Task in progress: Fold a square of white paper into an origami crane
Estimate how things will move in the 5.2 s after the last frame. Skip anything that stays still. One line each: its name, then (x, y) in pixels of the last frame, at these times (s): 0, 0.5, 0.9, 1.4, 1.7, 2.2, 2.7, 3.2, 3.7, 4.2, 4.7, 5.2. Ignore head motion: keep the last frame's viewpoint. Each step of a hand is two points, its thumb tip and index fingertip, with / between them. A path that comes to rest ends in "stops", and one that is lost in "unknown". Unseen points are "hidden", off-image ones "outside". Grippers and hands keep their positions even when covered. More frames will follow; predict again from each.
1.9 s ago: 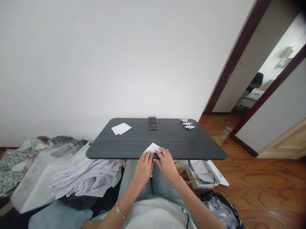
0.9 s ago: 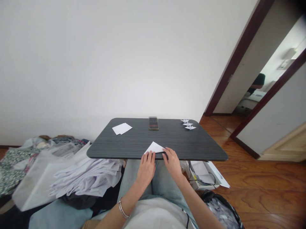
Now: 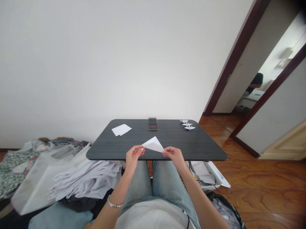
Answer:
white paper folded into a triangle: (154, 144) (153, 145) (153, 147) (155, 145) (155, 144) (151, 144) (153, 144) (152, 146) (153, 148) (153, 152) stops
left hand: (142, 148)/(142, 146) (142, 148)/(141, 147) (142, 149)/(140, 150) (143, 148)/(141, 144) (144, 149)/(141, 143) (146, 148)/(146, 149) (149, 149)/(148, 147) (147, 148)/(147, 147) (153, 154)/(150, 152) (153, 152)/(153, 148) stops
right hand: (163, 151)/(164, 152) (163, 152)/(164, 153) (164, 150)/(164, 151) (165, 148)/(167, 148) (167, 147)/(167, 145) (169, 145)/(164, 146) (162, 149)/(162, 151) (161, 149)/(163, 152) (161, 149)/(164, 145) (158, 152)/(158, 149) (156, 155)/(157, 156) (161, 149)/(162, 153)

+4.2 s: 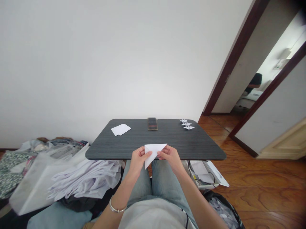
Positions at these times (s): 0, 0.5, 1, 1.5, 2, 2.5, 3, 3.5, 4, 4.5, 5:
white paper folded into a triangle: (152, 151) (152, 151) (152, 152) (152, 151) (152, 152) (151, 153) (152, 150) (153, 151) (146, 146) (147, 148) (146, 149)
left hand: (153, 152)/(152, 148) (154, 152)/(151, 148) (153, 153)/(151, 148) (154, 152)/(151, 148) (153, 153)/(150, 149) (153, 153)/(150, 149) (153, 151)/(150, 148) (154, 152)/(152, 153) (148, 148)/(145, 149) (150, 150)/(148, 147) (150, 150)/(148, 146)
right hand: (157, 152)/(158, 148) (155, 154)/(156, 156) (160, 149)/(162, 153) (157, 152)/(159, 156) (161, 149)/(163, 153) (163, 148)/(165, 153) (156, 154)/(158, 159) (157, 152)/(158, 155) (158, 157)/(158, 161) (159, 155)/(159, 154) (165, 150)/(162, 155)

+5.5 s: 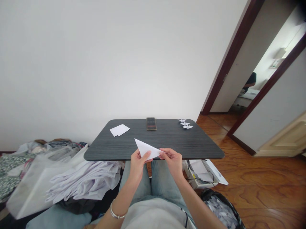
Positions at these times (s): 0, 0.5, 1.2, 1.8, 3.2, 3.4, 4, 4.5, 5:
white paper folded into a triangle: (147, 151) (146, 152) (144, 152) (145, 152) (147, 155) (147, 155) (148, 157) (147, 158) (149, 160)
left hand: (150, 151)/(149, 147) (152, 152)/(151, 153) (150, 150)/(149, 149) (149, 151)/(147, 148) (148, 151)/(143, 147) (148, 151)/(143, 147) (150, 152)/(148, 149) (151, 152)/(151, 154) (152, 152)/(151, 157)
right hand: (160, 152)/(159, 151) (159, 153)/(158, 154) (163, 151)/(160, 155) (161, 151)/(160, 155) (162, 150)/(161, 153) (162, 150)/(161, 153) (160, 151)/(159, 154) (158, 153)/(157, 155) (156, 153)/(156, 156)

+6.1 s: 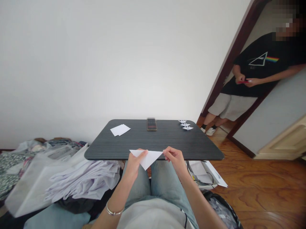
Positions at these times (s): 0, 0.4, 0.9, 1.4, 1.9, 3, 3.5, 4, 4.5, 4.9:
white paper folded into a triangle: (146, 158) (150, 156) (151, 155) (154, 160) (153, 162) (155, 165) (158, 161) (155, 162) (153, 166) (157, 160)
left hand: (148, 151)/(147, 153) (146, 150)/(147, 152) (141, 148)/(142, 152) (148, 156)/(148, 153) (154, 156)/(156, 158) (150, 158)/(150, 164) (139, 159)/(141, 166) (149, 156)/(151, 155) (156, 154)/(157, 158) (144, 157)/(145, 163)
right hand: (163, 151)/(163, 156) (164, 149)/(164, 153) (163, 150)/(162, 153) (161, 152)/(163, 154) (158, 154)/(159, 156) (162, 150)/(166, 155) (167, 147)/(170, 153) (162, 149)/(165, 155) (159, 151)/(161, 156) (165, 147)/(167, 153)

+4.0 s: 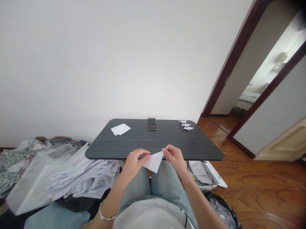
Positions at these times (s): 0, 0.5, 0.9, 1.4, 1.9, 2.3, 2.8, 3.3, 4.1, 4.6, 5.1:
white paper folded into a triangle: (154, 162) (153, 165) (157, 160) (158, 156) (157, 157) (154, 161) (154, 164) (148, 161) (150, 163) (151, 164) (146, 160)
left hand: (149, 155)/(151, 155) (156, 154)/(157, 158) (144, 157)/(145, 162) (138, 155)/(139, 159) (146, 155)/(145, 152) (148, 156)/(147, 155) (150, 154)/(149, 152) (142, 151)/(141, 148) (144, 150)/(145, 148) (152, 155)/(149, 149) (146, 150)/(143, 145)
right hand: (162, 149)/(165, 155) (159, 150)/(161, 156) (165, 147)/(167, 153) (170, 145)/(171, 151) (167, 147)/(168, 152) (160, 155)/(160, 158) (157, 157)/(158, 161) (163, 157)/(165, 162) (158, 158)/(157, 162) (155, 157)/(155, 162) (162, 157)/(163, 162)

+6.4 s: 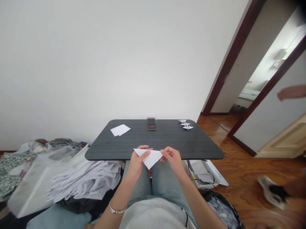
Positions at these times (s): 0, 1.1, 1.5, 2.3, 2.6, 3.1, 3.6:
white paper folded into a triangle: (149, 157) (151, 157) (152, 157) (154, 162) (154, 161) (154, 159) (152, 159)
left hand: (150, 151)/(148, 147) (137, 148)/(137, 146) (137, 148)/(137, 144) (151, 156)/(152, 159) (144, 155)/(144, 159) (141, 153)/(141, 158) (138, 151)/(138, 157)

